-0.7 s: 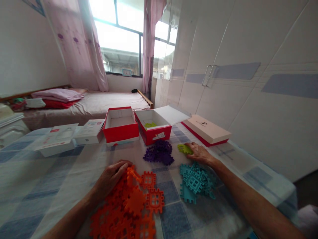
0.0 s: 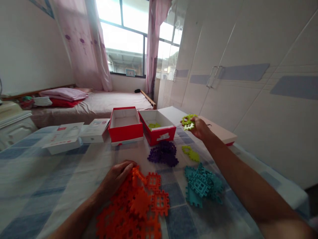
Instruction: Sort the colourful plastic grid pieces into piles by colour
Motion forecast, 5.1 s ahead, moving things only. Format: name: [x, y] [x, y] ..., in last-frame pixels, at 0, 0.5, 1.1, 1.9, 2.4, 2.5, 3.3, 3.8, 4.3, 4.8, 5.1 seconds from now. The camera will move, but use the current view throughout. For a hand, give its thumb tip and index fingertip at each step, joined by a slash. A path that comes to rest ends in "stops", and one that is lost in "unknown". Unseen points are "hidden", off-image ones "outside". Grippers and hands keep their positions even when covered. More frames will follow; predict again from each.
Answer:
red cardboard box with hinged lid: [158, 128] [158, 128] [158, 128] [158, 128] [158, 128] [158, 128] [187, 132] [188, 133] [187, 132] stops
bunch of lime green grid pieces: [188, 122] [154, 126] [154, 126] [154, 126] hidden hidden hidden hidden hidden hidden hidden
small bunch of lime green grid pieces: [190, 153] [190, 154] [186, 148] [169, 119] [150, 122] [150, 122] hidden hidden hidden hidden hidden
right hand: [187, 120]/[182, 120] [190, 154]/[187, 145] [188, 150]/[186, 147] [172, 115]/[174, 112] [177, 120]/[175, 123] [174, 120]/[173, 122] [206, 120]/[205, 122] [212, 123]/[214, 118] unknown

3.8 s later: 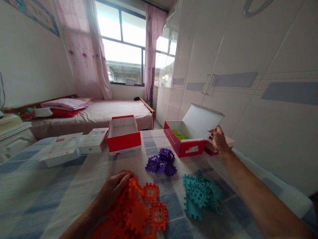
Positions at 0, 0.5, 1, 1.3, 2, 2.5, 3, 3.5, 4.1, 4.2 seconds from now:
long red open box: [123, 133] [123, 133] [123, 133] [123, 133] [123, 133] [123, 133] [123, 132] [170, 115] [299, 201] [297, 206]

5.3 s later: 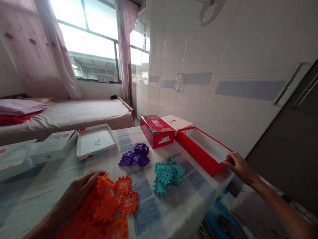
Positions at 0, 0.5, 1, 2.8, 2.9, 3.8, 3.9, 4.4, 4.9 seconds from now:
right hand: [223, 160]/[226, 161] [227, 161]/[228, 160] [230, 151]/[231, 146] unknown

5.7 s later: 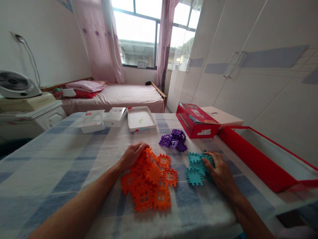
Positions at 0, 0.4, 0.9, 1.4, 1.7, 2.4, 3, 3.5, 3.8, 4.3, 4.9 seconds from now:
large bunch of orange grid pieces: [150, 175] [150, 175] [144, 170] [142, 162] [141, 159] [147, 153] [146, 155] [150, 150] [186, 134] [266, 152] [273, 155]
left hand: [146, 144]/[151, 149] [144, 141]/[149, 145] [144, 141]/[149, 146] [139, 138]/[147, 142] [140, 138]/[146, 142] [147, 143]/[151, 142] [144, 142]/[149, 141] [144, 140]/[150, 142] stops
right hand: [204, 159]/[203, 154] [191, 175]/[194, 150] [142, 190]/[143, 156] [145, 172]/[138, 151] [139, 173]/[139, 150] [149, 155]/[144, 145] [147, 157]/[144, 147] [151, 153]/[149, 146] [185, 136]/[182, 131] [260, 140]/[265, 135] [164, 221]/[158, 170]

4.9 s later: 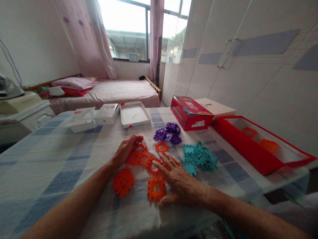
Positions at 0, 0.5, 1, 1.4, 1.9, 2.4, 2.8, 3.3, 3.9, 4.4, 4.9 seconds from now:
small bunch of orange grid pieces: [148, 163] [143, 161] [137, 154] [138, 153] [140, 156] [140, 156] [137, 159] [149, 145] [257, 130] hidden hidden
left hand: [136, 134]/[144, 139] [135, 133]/[143, 138] [133, 133]/[141, 136] [137, 136]/[142, 133] [141, 140]/[145, 137] [139, 138]/[144, 132] [130, 132]/[140, 130] [129, 131]/[140, 133] [129, 131]/[141, 135] stops
right hand: [161, 210]/[153, 164] [146, 185]/[144, 147] [132, 163]/[135, 144] [134, 160]/[137, 143] [134, 163]/[139, 145] [136, 165]/[137, 148] [132, 169]/[131, 151] [143, 155]/[147, 135] [250, 123]/[262, 116] [213, 135]/[209, 131] [225, 171]/[229, 167]

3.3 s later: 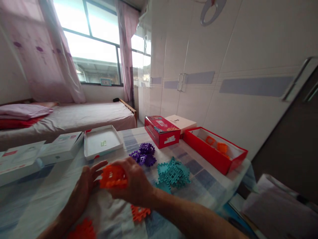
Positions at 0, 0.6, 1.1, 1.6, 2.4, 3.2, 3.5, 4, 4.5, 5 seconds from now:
small bunch of orange grid pieces: [114, 177] [209, 138] hidden hidden hidden hidden hidden hidden hidden hidden
orange grid piece: [83, 230] [83, 230] [83, 230] [83, 230] [83, 230] [83, 230] [83, 230] outside [181, 134] hidden
orange grid piece: [141, 212] [141, 212] [141, 212] [141, 212] [139, 210] [145, 220] outside outside [182, 134] hidden
orange grid piece: hidden hidden [197, 181] [196, 185] [125, 224] [124, 233] outside outside [179, 134] hidden
left hand: [90, 164]/[106, 163] [90, 165]/[108, 165] [89, 166]/[108, 165] [90, 165]/[108, 166] [90, 164]/[110, 165] [90, 165]/[111, 165] [89, 165]/[110, 165] [89, 164]/[110, 165] [91, 164]/[109, 166] [97, 166]/[111, 166]
right hand: [107, 193]/[111, 165] [203, 133]/[210, 127] [179, 149]/[175, 146] [196, 182]/[200, 177] [138, 210]/[137, 206] [138, 213]/[138, 201] outside outside [181, 131]/[183, 128] [187, 138]/[186, 134]

